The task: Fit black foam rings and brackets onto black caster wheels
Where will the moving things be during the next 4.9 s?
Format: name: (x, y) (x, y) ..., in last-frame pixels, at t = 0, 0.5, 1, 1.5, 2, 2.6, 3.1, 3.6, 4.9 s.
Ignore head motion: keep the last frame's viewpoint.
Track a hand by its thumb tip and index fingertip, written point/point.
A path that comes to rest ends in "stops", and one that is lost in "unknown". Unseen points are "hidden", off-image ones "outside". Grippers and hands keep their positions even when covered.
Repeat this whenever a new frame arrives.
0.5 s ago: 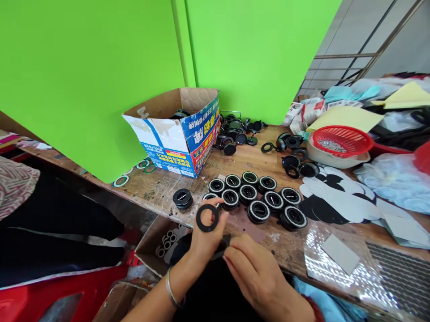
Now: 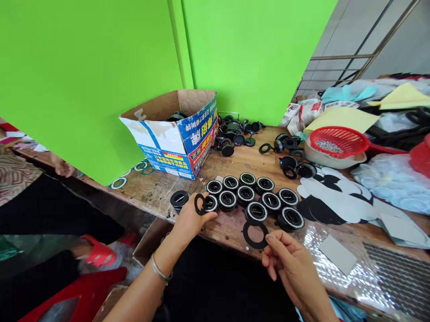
black caster wheel: (210, 204) (236, 230) (237, 234) (237, 233) (237, 233) (239, 236) (238, 235) (171, 195) (172, 194)
black foam ring: (255, 233) (247, 235) (239, 234) (238, 232) (237, 231) (239, 233) (238, 233) (170, 192) (172, 192)
black foam ring: (200, 204) (207, 226) (206, 228) (206, 227) (207, 224) (219, 218) (217, 222) (146, 194) (222, 259)
left hand: (212, 212)/(210, 196) (235, 235)/(230, 221) (231, 226)/(228, 233) (231, 226)/(227, 232) (235, 226)/(227, 228) (240, 221)/(234, 224) (244, 230)/(235, 226) (173, 190)/(167, 190) unknown
right hand: (264, 234)/(267, 246) (255, 232)/(256, 239) (247, 230)/(247, 233) (245, 228)/(247, 234) (247, 228)/(251, 240) (250, 240)/(241, 224) (249, 246)/(240, 225) (237, 228)/(235, 215) (227, 281)/(210, 278)

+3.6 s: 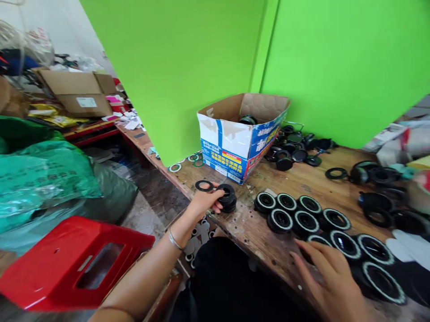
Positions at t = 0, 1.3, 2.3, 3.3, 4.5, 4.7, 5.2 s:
black caster wheel: (319, 243) (319, 243) (285, 254) (295, 272) stops
black foam ring: (204, 185) (296, 292) (326, 281) (298, 270) stops
right hand: (299, 259)/(295, 243) outside/(279, 307) (346, 286)/(347, 310) (310, 273)/(305, 281) (308, 272)/(310, 291) (306, 274)/(314, 294) (304, 258)/(304, 271)

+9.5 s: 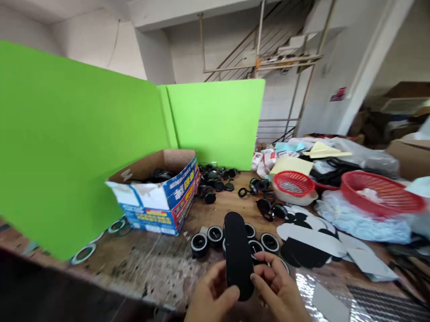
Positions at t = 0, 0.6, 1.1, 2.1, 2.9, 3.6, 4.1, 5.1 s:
black foam sticker strip: (238, 256) (211, 263) (212, 262) (213, 258) (217, 278) (217, 271) (217, 305) outside
black foam ring: hidden hidden hidden hidden hidden (186, 303) outside outside
left hand: (241, 290)/(239, 269) (218, 274)/(222, 283) (214, 272)/(213, 279) (217, 263)/(213, 266) (224, 294)/(223, 269) (215, 265)/(212, 253) (220, 282)/(218, 269) outside
right hand: (252, 270)/(250, 259) (225, 281)/(217, 284) (219, 287)/(220, 303) outside (224, 268)/(223, 279) outside (221, 275)/(219, 275) (226, 281)/(225, 277)

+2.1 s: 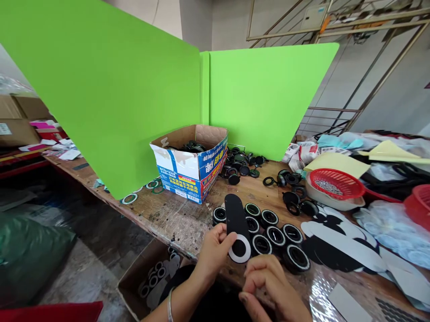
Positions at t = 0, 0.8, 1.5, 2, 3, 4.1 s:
black foam sticker strip: (237, 228) (240, 245) (240, 240) (238, 265) (135, 287) hidden
black foam ring: hidden (210, 277) (194, 274) (190, 290) (119, 288) hidden
black foam ring: hidden hidden (210, 255) (211, 270) (135, 276) hidden
black foam ring: hidden hidden hidden hidden (236, 244) (252, 246)
left hand: (242, 233)/(235, 235) (248, 259)/(246, 240) (239, 234)/(236, 225) (243, 249)/(241, 239) (156, 267)/(152, 267) unknown
right hand: (245, 279)/(245, 295) (248, 239)/(245, 248) (208, 297)/(195, 290) (245, 244)/(241, 243) (247, 250)/(244, 247) (264, 253)/(262, 264)

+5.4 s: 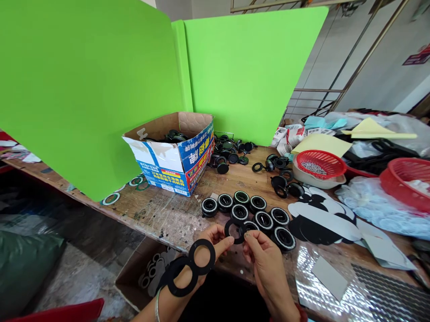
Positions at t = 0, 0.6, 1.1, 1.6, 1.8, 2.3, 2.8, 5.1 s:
black caster wheel: (209, 207) (206, 220) (200, 241) (201, 241) (201, 241) (199, 241) (200, 241) (176, 215)
black foam ring: hidden (172, 260) (141, 287) (141, 283) (142, 282) (142, 283) (144, 280) (158, 285)
black foam ring: hidden (190, 242) (163, 263) (163, 261) (163, 260) (162, 259) (165, 257) (179, 262)
black foam ring: (234, 231) (219, 238) (202, 238) (201, 238) (201, 238) (199, 238) (200, 239) (176, 212)
right hand: (242, 233)/(246, 245) (224, 238)/(226, 247) (208, 236)/(208, 239) (207, 237)/(207, 238) (208, 236)/(208, 239) (208, 238)/(209, 245) (208, 238)/(210, 246) (194, 258)/(181, 254)

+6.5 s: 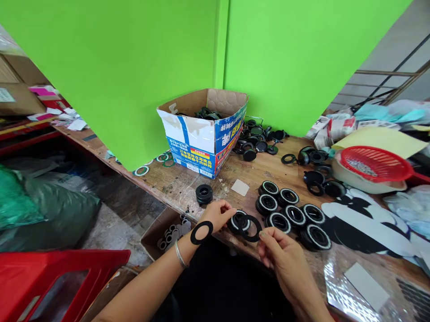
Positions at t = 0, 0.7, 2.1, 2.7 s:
black foam ring: (202, 233) (185, 246) (185, 244) (188, 243)
black foam ring: (250, 228) (241, 226) stops
left hand: (238, 212)/(232, 213) (234, 218)/(227, 226) (236, 219)/(227, 226) (236, 220)/(230, 220)
right hand: (256, 230)/(260, 244) (246, 224)/(247, 232) (247, 224)/(250, 231) (248, 224)/(252, 230)

